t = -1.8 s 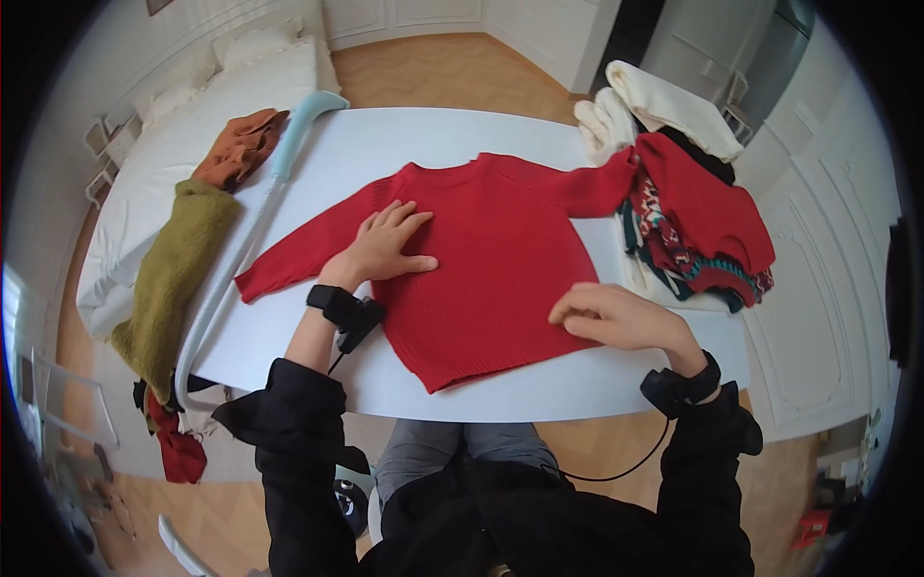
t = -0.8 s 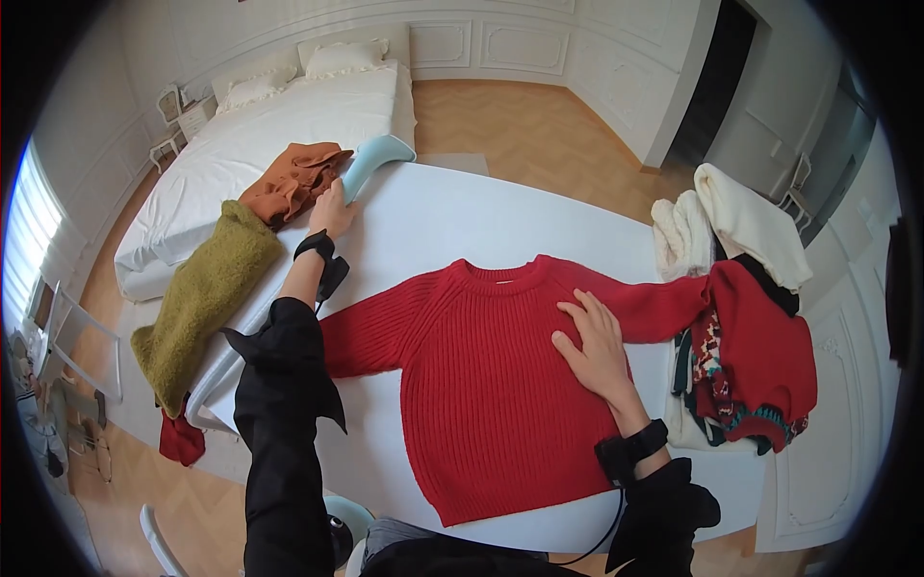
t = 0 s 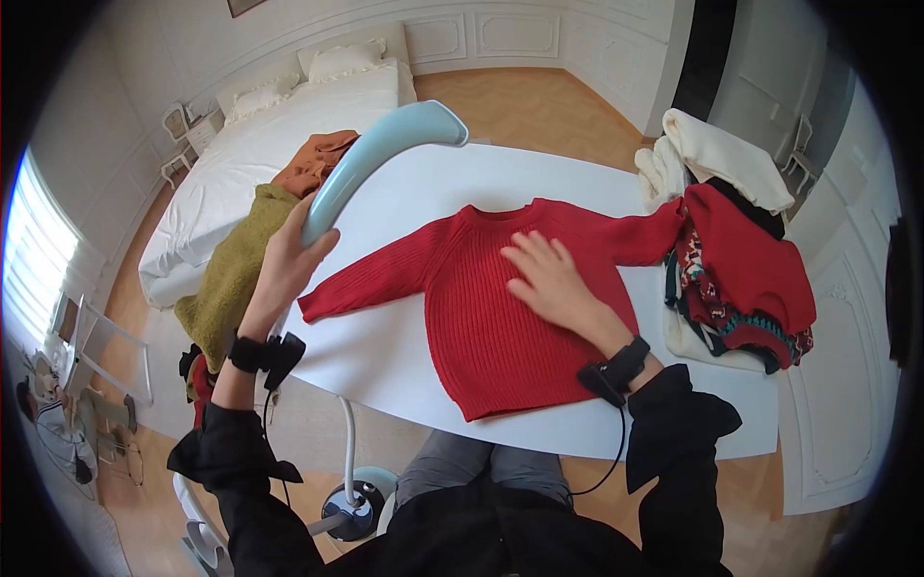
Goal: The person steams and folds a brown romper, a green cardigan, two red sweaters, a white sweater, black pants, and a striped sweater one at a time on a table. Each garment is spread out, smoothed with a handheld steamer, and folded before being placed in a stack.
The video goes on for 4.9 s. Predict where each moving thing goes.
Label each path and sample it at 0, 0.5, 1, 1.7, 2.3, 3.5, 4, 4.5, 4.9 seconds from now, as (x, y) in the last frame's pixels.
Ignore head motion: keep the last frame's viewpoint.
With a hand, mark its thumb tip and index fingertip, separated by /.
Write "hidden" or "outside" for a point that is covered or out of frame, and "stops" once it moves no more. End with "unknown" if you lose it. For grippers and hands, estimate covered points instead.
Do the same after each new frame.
red ribbed sweater: (517, 303) (509, 290) (503, 278) stops
light blue handheld steamer: (372, 151) (393, 197) (443, 267) (524, 221) (512, 244) (447, 306) (418, 252) (412, 206) (426, 191)
left hand: (334, 234)/(321, 196) (340, 285)/(328, 241) (381, 338)/(386, 277) (489, 279)/(487, 224) (455, 307)/(463, 243) (347, 380)/(369, 311) (354, 329)/(361, 264) (374, 261)/(378, 213) (396, 245)/(391, 203)

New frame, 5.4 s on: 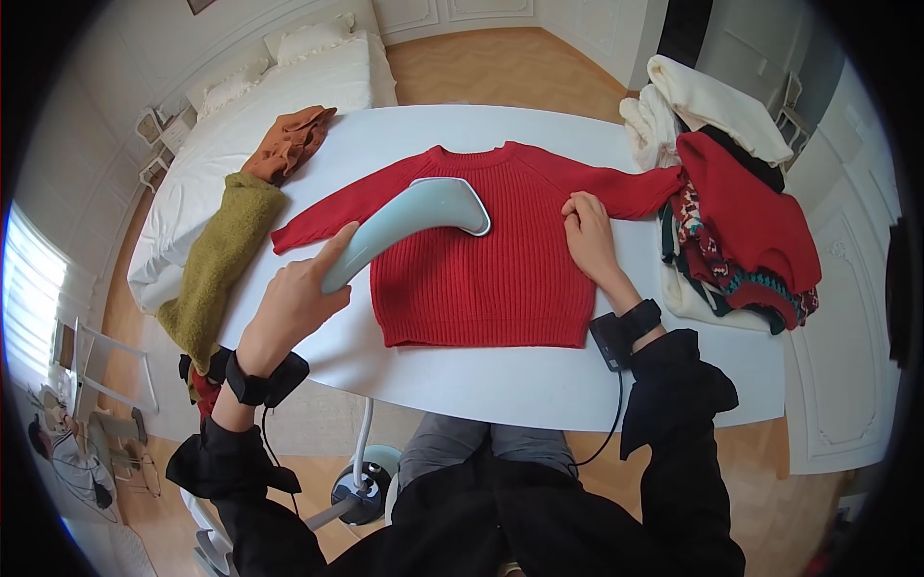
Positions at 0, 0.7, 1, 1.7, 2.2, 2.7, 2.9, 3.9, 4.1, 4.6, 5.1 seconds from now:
light blue handheld steamer: (401, 218) (370, 280) (379, 277) (389, 277) (445, 168) (494, 168) (463, 176) (375, 214) (360, 190) (341, 111) (359, 101)
left hand: (341, 293)/(353, 220) (284, 355)/(308, 282) (289, 364)/(306, 286) (302, 363)/(319, 285) (368, 263)/(381, 182) (443, 223)/(455, 164) (406, 238)/(417, 176) (316, 295)/(317, 229) (309, 266)/(310, 208) (324, 161)/(317, 131) (345, 140)/(337, 116)
right hand: (573, 214)/(571, 211) (573, 214)/(572, 211) (603, 206)/(622, 189) (528, 215)/(514, 185) (571, 213)/(566, 202) (569, 214)/(563, 206) (568, 214)/(563, 207) (526, 241)/(517, 230) (527, 242)/(516, 227) (521, 241)/(516, 220) (519, 241)/(515, 219)

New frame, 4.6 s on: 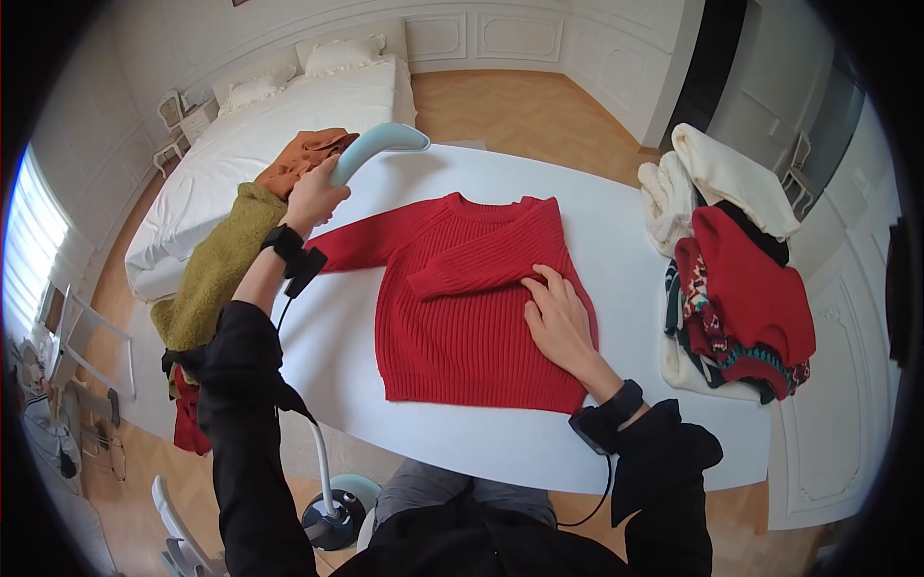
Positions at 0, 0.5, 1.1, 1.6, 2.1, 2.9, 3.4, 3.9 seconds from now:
red ribbed sweater: (479, 300) (479, 300) (479, 300) (479, 300) (505, 327) stops
light blue handheld steamer: (370, 144) (385, 134) (386, 134) (381, 148) stops
left hand: (344, 192)/(340, 158) (366, 171)/(361, 144) (375, 173)/(364, 142) (442, 255)/(451, 227) (425, 300)/(436, 266) (341, 265)/(347, 255) (352, 282)/(361, 266) (341, 280)/(347, 266)
right hand: (532, 304)/(529, 282) (530, 303)/(529, 280) (530, 307)/(526, 281) (533, 307)/(528, 285) (565, 325)/(553, 302) (559, 331)/(534, 307) (520, 333)/(497, 310) (531, 316)/(517, 301)

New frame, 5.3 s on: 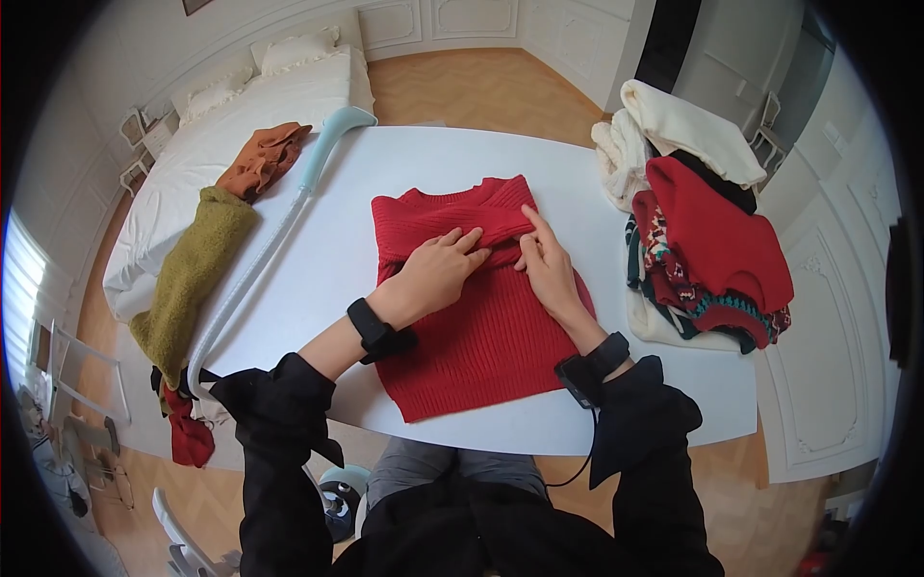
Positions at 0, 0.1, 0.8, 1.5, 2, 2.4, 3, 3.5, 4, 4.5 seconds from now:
left hand: (458, 272)/(483, 249) (449, 275)/(477, 252) (417, 283)/(424, 259) (404, 278)/(429, 257) (417, 275)/(425, 262) (413, 279)/(425, 262) (402, 281)/(421, 262) (418, 279)/(426, 264) stops
right hand: (527, 236)/(528, 210) (526, 237)/(522, 216) (521, 240)/(513, 221) (521, 240)/(516, 219) (522, 241)/(516, 219) (524, 240)/(516, 220) (522, 242)/(514, 225) stops

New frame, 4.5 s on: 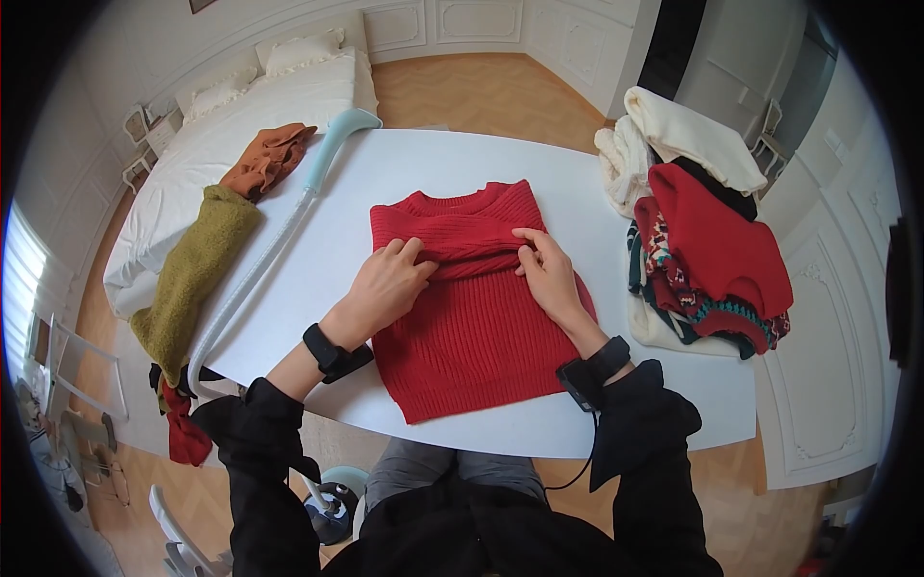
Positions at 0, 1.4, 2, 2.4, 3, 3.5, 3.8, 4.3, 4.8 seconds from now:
red ribbed sweater: (474, 299) (472, 298) (472, 299) (473, 298) (479, 303) (491, 341) (473, 356) (461, 362) (446, 357)
right hand: (524, 247)/(517, 233) (524, 248)/(516, 234) (524, 249)/(517, 232) (522, 248)/(515, 230) (565, 215)/(548, 218) (585, 284)/(578, 258) (589, 314)/(612, 304) (575, 354)/(596, 326) (564, 338)/(571, 296)

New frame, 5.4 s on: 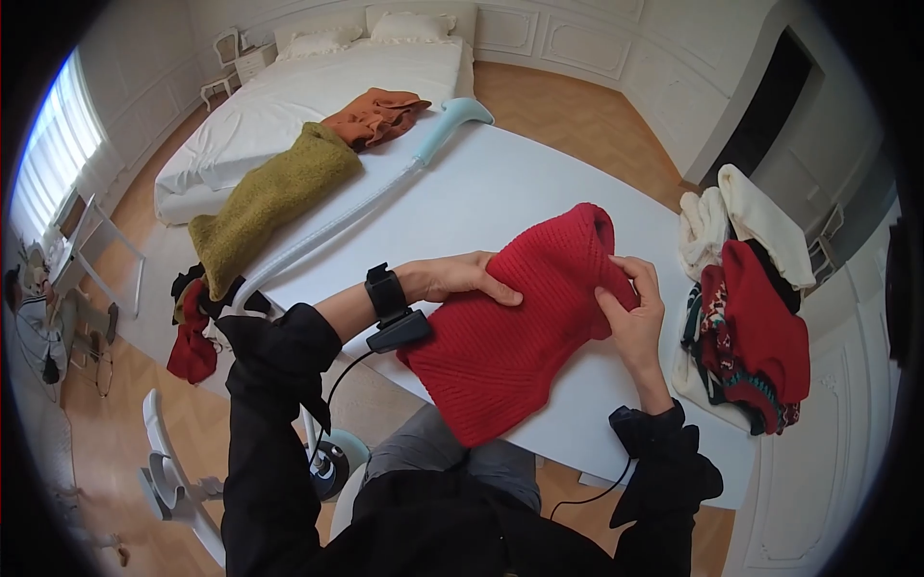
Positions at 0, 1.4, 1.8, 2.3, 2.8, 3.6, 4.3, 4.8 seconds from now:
red ribbed sweater: (517, 320) (381, 115) stops
cream white sweater: (768, 224) (768, 224) (768, 224) (768, 224) (768, 224) (772, 228) (571, 287) (585, 288)
left hand: (522, 302)/(535, 280) (370, 125)/(367, 113) (377, 110)/(356, 115) (467, 148)/(471, 139) (555, 268)/(560, 271) (543, 270)/(549, 276) (533, 214)/(528, 199) (545, 274)/(533, 279)
right hand: (603, 292)/(609, 260) (594, 302)/(596, 283) (591, 305)/(594, 285) (596, 304)/(596, 288) (656, 262)/(663, 246) (767, 198)/(777, 200) (634, 356)/(609, 342) (685, 308)/(680, 295)

